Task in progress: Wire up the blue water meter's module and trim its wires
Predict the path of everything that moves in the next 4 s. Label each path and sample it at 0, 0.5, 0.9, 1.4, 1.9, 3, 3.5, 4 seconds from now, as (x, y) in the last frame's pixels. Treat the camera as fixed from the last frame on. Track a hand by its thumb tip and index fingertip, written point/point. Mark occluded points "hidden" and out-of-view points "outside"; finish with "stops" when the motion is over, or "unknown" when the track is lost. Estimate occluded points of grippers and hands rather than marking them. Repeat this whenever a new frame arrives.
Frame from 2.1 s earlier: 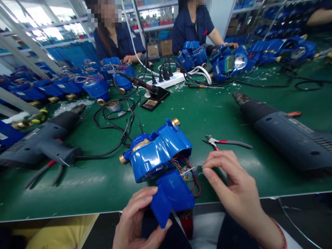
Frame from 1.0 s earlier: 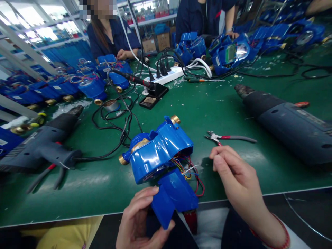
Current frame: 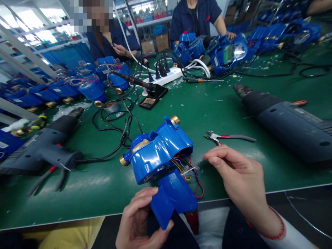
blue plastic meter module: (173, 197) (173, 197) (172, 197) (175, 198) (171, 197) (183, 197) stops
red and gray cutting pliers: (224, 141) (224, 141) (224, 141) (224, 141) (224, 141) hidden (214, 205) (208, 197)
left hand: (164, 217)/(151, 201) (166, 218)/(151, 201) (167, 217)/(151, 201) (173, 218)/(155, 202) (179, 222)/(162, 205) (188, 206)/(166, 181) (192, 209)/(168, 180) (190, 204)/(170, 179)
right hand: (210, 155)/(208, 163) (197, 157)/(197, 163) (194, 172)/(190, 176) (198, 171)/(195, 175) (184, 182)/(181, 189) unknown

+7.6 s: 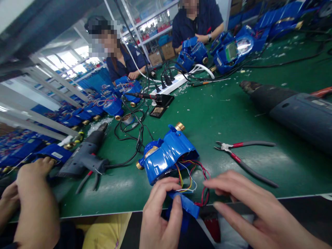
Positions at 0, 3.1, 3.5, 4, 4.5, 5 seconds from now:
bundle of thin colored wires: (190, 179) (182, 178) (184, 181) (182, 180) stops
left hand: (175, 196)/(182, 194) (178, 195)/(187, 189) (177, 190)/(172, 180) (179, 189)/(172, 178) (179, 192)/(176, 175) (174, 191)/(175, 178)

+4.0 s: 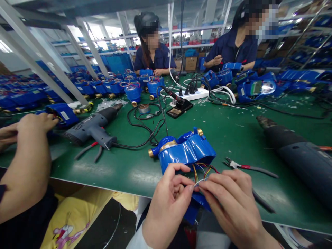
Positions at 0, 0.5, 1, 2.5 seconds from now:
blue plastic meter module: (196, 205) (195, 206) (194, 203) (202, 201)
bundle of thin colored wires: (201, 177) (198, 179) (197, 177) (211, 176)
left hand: (194, 184)/(189, 173) (192, 187)/(192, 171) (185, 186)/(189, 174) (181, 180)/(186, 188)
right hand: (208, 186)/(202, 187) (206, 180)/(202, 183) (204, 181)/(199, 182) (237, 188)/(226, 172)

